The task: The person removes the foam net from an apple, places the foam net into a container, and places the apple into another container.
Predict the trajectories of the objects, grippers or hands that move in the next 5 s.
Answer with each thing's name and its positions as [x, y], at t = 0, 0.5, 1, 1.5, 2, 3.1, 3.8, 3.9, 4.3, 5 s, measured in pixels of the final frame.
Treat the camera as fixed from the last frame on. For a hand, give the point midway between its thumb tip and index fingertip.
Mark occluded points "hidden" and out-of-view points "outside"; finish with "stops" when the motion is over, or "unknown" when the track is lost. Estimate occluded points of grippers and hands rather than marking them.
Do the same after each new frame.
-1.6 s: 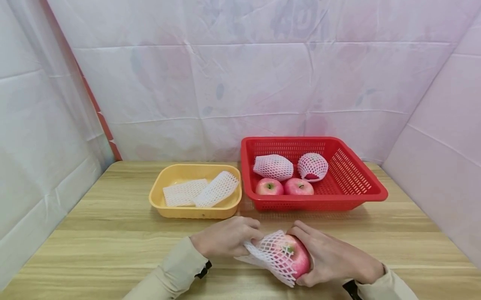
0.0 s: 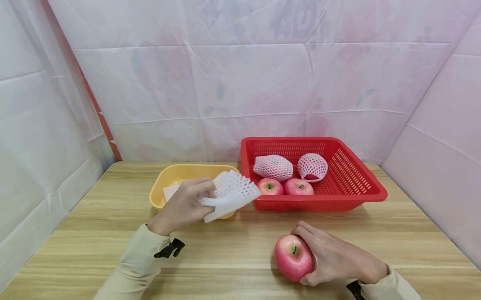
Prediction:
red apple: [294, 257] [291, 257] [291, 258] [290, 258] [291, 258] [289, 258] [295, 250] [296, 247] [301, 232] [306, 216]
white foam net: [229, 196] [216, 177] [209, 174] [205, 175] [201, 180] [195, 183] [190, 185] stops
left hand: [216, 205] [207, 189] [202, 184] [198, 182] [197, 183] [197, 180] [227, 182] [235, 186] [251, 194] [265, 202]
right hand: [302, 267] [302, 267] [299, 268] [299, 267] [299, 261] [295, 262] [300, 255] [302, 251] [306, 236] [312, 216]

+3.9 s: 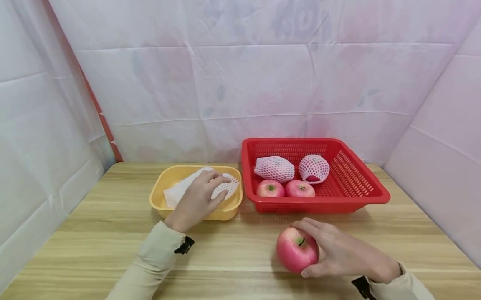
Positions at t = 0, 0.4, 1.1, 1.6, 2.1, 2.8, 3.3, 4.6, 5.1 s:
red apple: [298, 249] [302, 234] [308, 218] [309, 210] [313, 198] [315, 190] [317, 186] [322, 179] [323, 179]
left hand: [235, 188] [252, 195] [266, 203] stops
right hand: [303, 253] [307, 238] [314, 218] [317, 211] [320, 200] [324, 192] [326, 187] [332, 180] [333, 179]

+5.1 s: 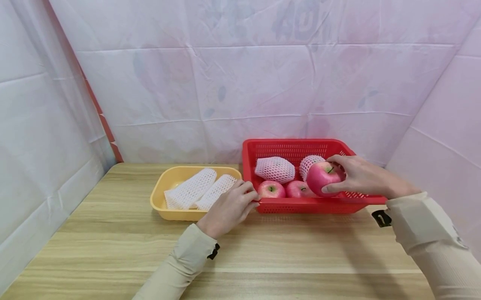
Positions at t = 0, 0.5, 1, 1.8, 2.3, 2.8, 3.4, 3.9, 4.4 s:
red apple: [324, 179] [326, 179] [329, 181] [328, 186] [328, 188] stops
right hand: [334, 179] [337, 180] [341, 183] [341, 190] unknown

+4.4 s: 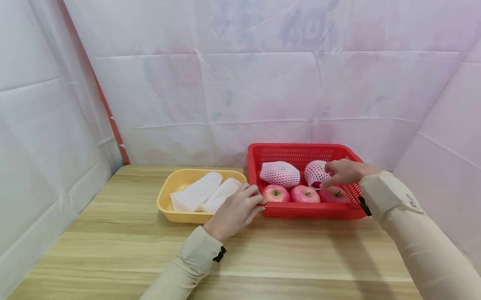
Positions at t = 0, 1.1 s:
right hand: [333, 182] [308, 171]

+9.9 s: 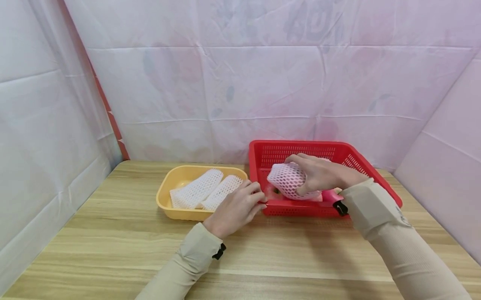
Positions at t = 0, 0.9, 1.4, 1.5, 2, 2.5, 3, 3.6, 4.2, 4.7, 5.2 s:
apple wrapped in white foam net: [289, 180] [288, 181] [291, 184] [290, 185] [292, 191] [295, 199] [297, 207] [298, 221] [298, 237] [296, 246] [293, 258]
right hand: [299, 181] [299, 183] [300, 187] [300, 188] [301, 194] [304, 201] [307, 209] [308, 226] [308, 242] [305, 253] [303, 265]

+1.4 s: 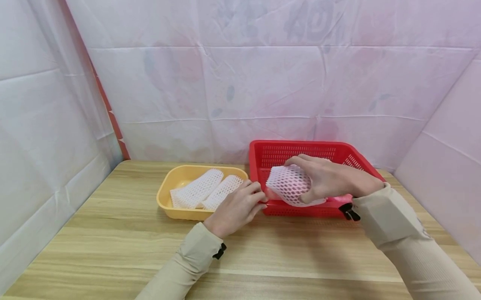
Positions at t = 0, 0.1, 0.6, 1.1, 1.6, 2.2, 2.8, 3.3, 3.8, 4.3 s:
apple wrapped in white foam net: [291, 184] [291, 185] [292, 191] [295, 199] [297, 207] [298, 221] [298, 237] [296, 247] [293, 258] [290, 266]
right hand: [300, 187] [300, 188] [301, 194] [305, 202] [307, 209] [308, 226] [308, 242] [305, 253] [303, 265] [300, 275]

